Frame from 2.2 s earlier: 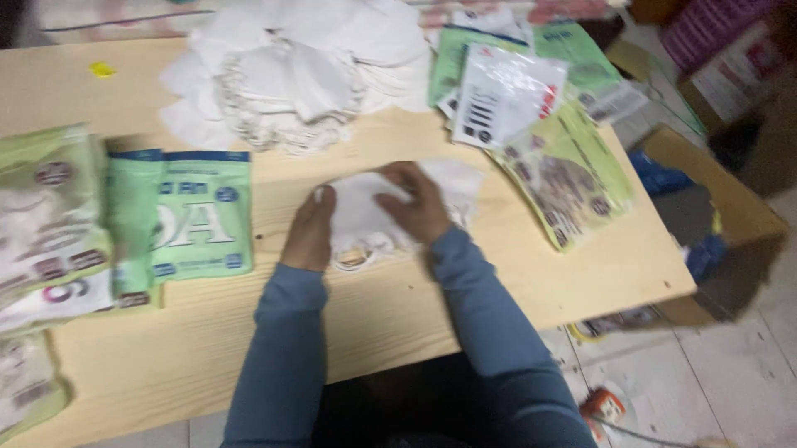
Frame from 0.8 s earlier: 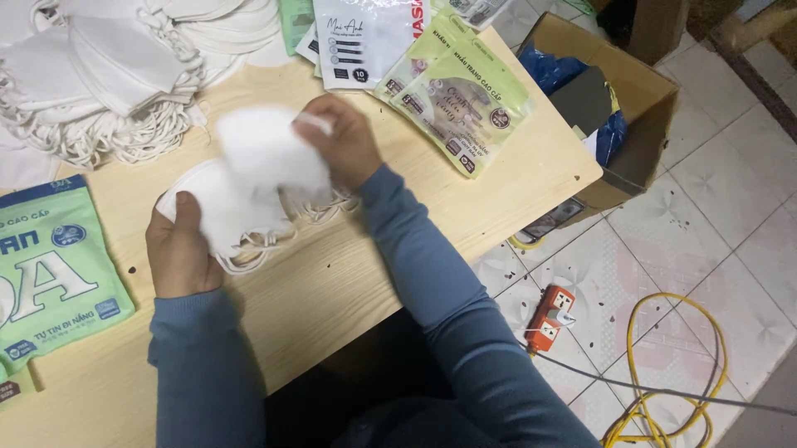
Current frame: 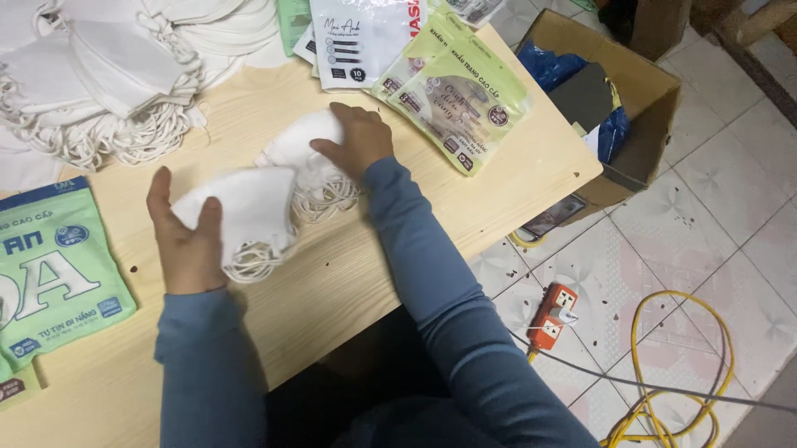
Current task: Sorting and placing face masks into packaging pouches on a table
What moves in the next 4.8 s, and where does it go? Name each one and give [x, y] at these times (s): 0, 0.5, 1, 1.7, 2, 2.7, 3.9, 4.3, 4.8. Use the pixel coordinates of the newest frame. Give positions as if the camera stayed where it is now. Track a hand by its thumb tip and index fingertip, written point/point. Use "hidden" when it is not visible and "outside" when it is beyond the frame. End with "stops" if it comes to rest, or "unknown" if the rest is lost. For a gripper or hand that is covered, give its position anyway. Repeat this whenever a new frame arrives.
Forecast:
stack of white face masks: [243, 218] [252, 222] [254, 228] [248, 238] [257, 230] [245, 226] [244, 233] [242, 228] [237, 218]
white face mask: [305, 143] [305, 143] [307, 116] [246, 214] hidden hidden hidden hidden hidden
white face mask: hidden hidden hidden hidden [299, 157] [298, 151] [245, 185] [240, 184] [234, 199]
left hand: [209, 200]/[163, 171] [211, 208]/[218, 188] [216, 212]/[220, 193] [209, 194]/[216, 186] [215, 197]/[225, 193] [186, 204]/[196, 198] [175, 201]/[194, 196] [182, 200]/[198, 190] [168, 197]/[195, 185]
right hand: [313, 143]/[333, 103] [318, 146]/[335, 109] [331, 102]/[337, 103] [252, 203]/[246, 171] [307, 126]/[316, 112] [315, 119]/[319, 109] [269, 149]/[276, 142] [262, 151]/[273, 140] [252, 165]/[262, 155]

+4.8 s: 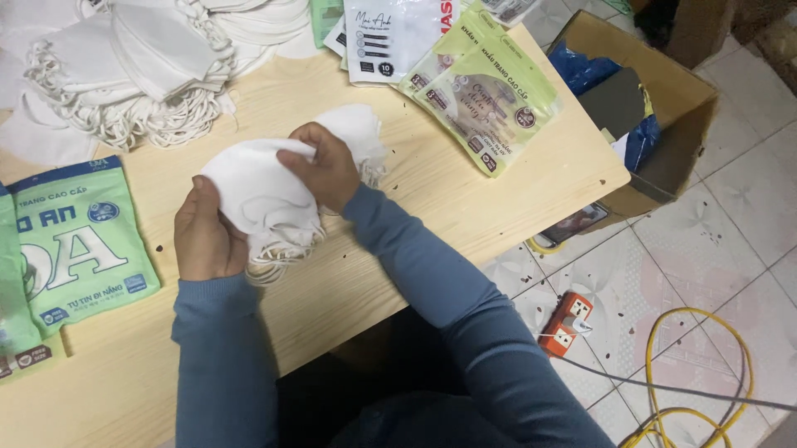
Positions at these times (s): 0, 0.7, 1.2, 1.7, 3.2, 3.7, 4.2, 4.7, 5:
stack of white face masks: [261, 203] [268, 204] [276, 209] [279, 212] [283, 215] [288, 214] [285, 211] [288, 218] [282, 206]
white face mask: hidden [326, 139] [326, 139] [326, 139] [326, 139] [326, 139] [336, 122] [284, 188] hidden
left hand: [199, 177]/[224, 168] [224, 186]/[196, 154] [247, 198]/[246, 175] [242, 198]/[252, 180] [237, 190]/[236, 182] [243, 190]/[250, 178] [235, 191]/[245, 180] [233, 186]/[247, 175] [230, 184]/[241, 171]
right hand: [279, 152]/[289, 143] [332, 139]/[352, 94] [328, 142]/[358, 83] [348, 111]/[340, 81] [345, 141]/[363, 92] [346, 146]/[362, 86] [366, 94]/[372, 87] [296, 155]/[305, 143] [317, 126]/[317, 125]

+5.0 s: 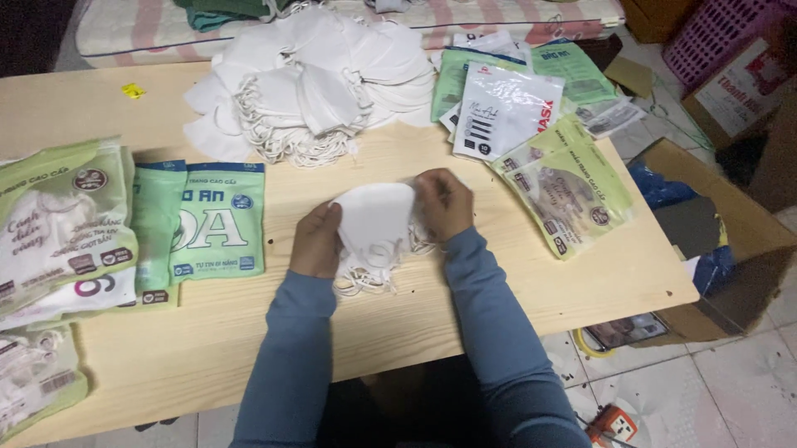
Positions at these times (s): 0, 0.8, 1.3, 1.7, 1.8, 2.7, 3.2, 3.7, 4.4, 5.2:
white face mask: hidden [423, 194] [394, 209] [376, 218] hidden hidden hidden hidden hidden hidden
white face mask: hidden hidden hidden hidden hidden [444, 157] [365, 217] hidden hidden hidden
white face mask: hidden hidden hidden hidden hidden hidden hidden [455, 197] [455, 197] [438, 175]
left hand: [339, 204]/[349, 196] [335, 209]/[343, 203] [335, 208]/[343, 202] [346, 208]/[352, 199] [343, 209]/[348, 199] [329, 211]/[334, 205] [333, 208]/[343, 202] [350, 205]/[355, 197] [343, 193]/[353, 178] [351, 195]/[339, 191]
right hand: [420, 177]/[419, 176] [449, 173]/[453, 170] [417, 182]/[424, 178] [410, 187]/[411, 183] [425, 178]/[426, 177] [474, 152]/[481, 148] [383, 199]/[388, 189] [678, 260]/[708, 278] [420, 189]/[442, 159] [474, 151]/[478, 148]

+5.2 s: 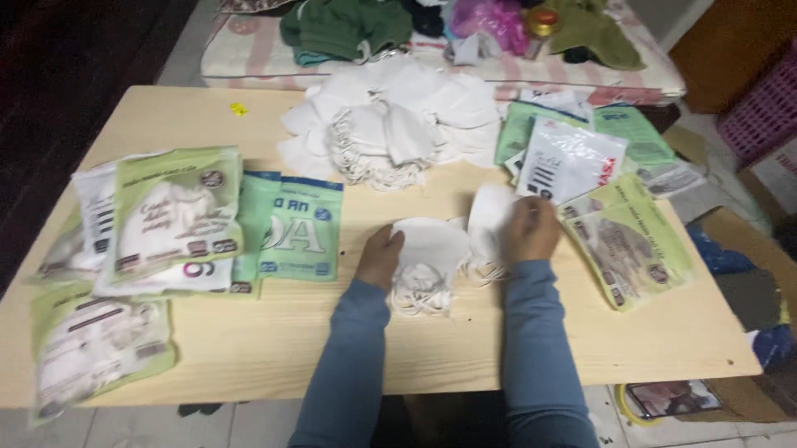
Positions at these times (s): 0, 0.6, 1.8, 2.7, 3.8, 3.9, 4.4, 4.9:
white face mask: [492, 221] [429, 252] hidden hidden hidden hidden hidden hidden
white face mask: hidden hidden [483, 241] [439, 253] hidden hidden hidden hidden
white face mask: hidden hidden hidden hidden [511, 206] [505, 209] [435, 257] hidden
left hand: [403, 228]/[390, 223] [406, 226]/[404, 222] [415, 235]/[406, 229] [407, 232]/[411, 226] [410, 248]/[421, 233] [415, 243]/[421, 232] [417, 237]/[421, 238] [418, 240]/[417, 240]
right hand: [522, 204]/[526, 201] [449, 233]/[451, 225] [489, 241]/[500, 226] [459, 232]/[464, 223] [540, 207]/[545, 205] [540, 205]/[546, 205] [464, 227]/[465, 219] [486, 241]/[504, 219]

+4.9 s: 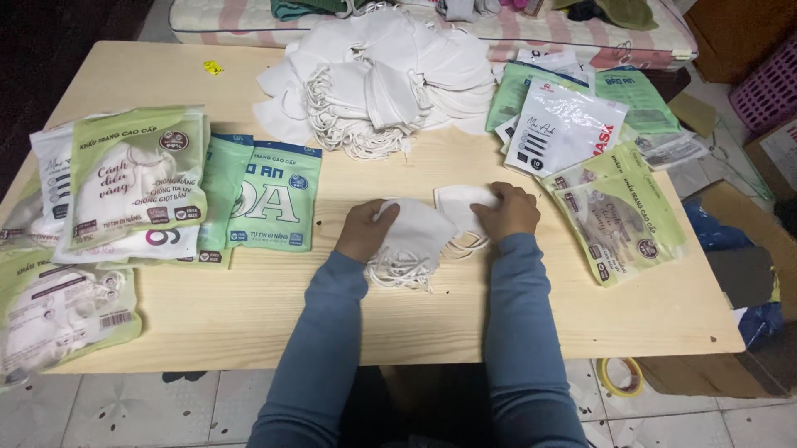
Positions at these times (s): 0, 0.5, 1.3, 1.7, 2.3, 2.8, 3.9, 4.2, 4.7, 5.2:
stack of white face masks: [410, 240] [410, 230] [404, 234] [402, 239] [399, 221] [408, 225] [387, 241] [345, 260] [430, 209] [396, 232]
small bunch of white face masks: hidden hidden hidden hidden hidden hidden hidden [347, 177] [345, 184] [394, 215]
white face mask: [463, 209] [477, 190] [419, 214] hidden hidden hidden hidden hidden hidden hidden
white face mask: hidden hidden hidden [445, 195] [403, 195] hidden hidden hidden hidden hidden
white face mask: hidden hidden hidden hidden [460, 210] [462, 210] [406, 209] hidden hidden hidden
left hand: [402, 208]/[402, 207] [378, 194]/[385, 186] [381, 192]/[396, 193] [375, 194]/[386, 193] [372, 184]/[376, 176] [380, 190]/[385, 184] [391, 202]/[396, 204] [340, 178]/[333, 170] [323, 180]/[302, 176] [363, 190]/[359, 188]
right hand: [475, 209]/[495, 186] [509, 175]/[514, 175] [443, 192]/[449, 189] [484, 174]/[489, 172] [487, 190]/[494, 181] [473, 204]/[496, 182] [418, 213]/[428, 186] [396, 225]/[410, 191] [452, 231]/[444, 192] [461, 200]/[484, 173]

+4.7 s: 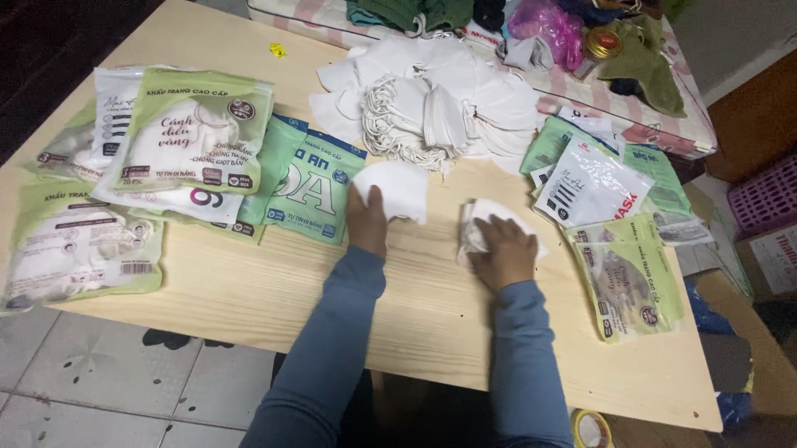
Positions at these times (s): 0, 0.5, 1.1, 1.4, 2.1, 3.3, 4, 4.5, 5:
small bunch of white face masks: [395, 190] [430, 231] [424, 232] [423, 229] [439, 241] [422, 246] [431, 229] [424, 224] [419, 231]
white face mask: hidden hidden [491, 227] [482, 228] [445, 237] hidden hidden hidden hidden
white face mask: hidden hidden hidden hidden hidden [443, 238] [433, 221] hidden hidden
white face mask: hidden hidden hidden hidden hidden hidden hidden [494, 228] [464, 233]
left hand: [378, 183]/[355, 174] [409, 200]/[400, 198] [405, 205]/[413, 198] [409, 202]/[420, 199] [417, 205]/[428, 207] [416, 205]/[427, 203] [407, 198]/[414, 194] [396, 197]/[405, 193] [411, 202]/[420, 197]
right hand: [475, 259]/[476, 220] [492, 232]/[516, 212] [504, 226]/[515, 210] [517, 213]/[525, 211] [501, 211]/[505, 212] [460, 229]/[473, 222] [512, 226]/[531, 214] [507, 232]/[523, 222] [493, 219]/[503, 216]

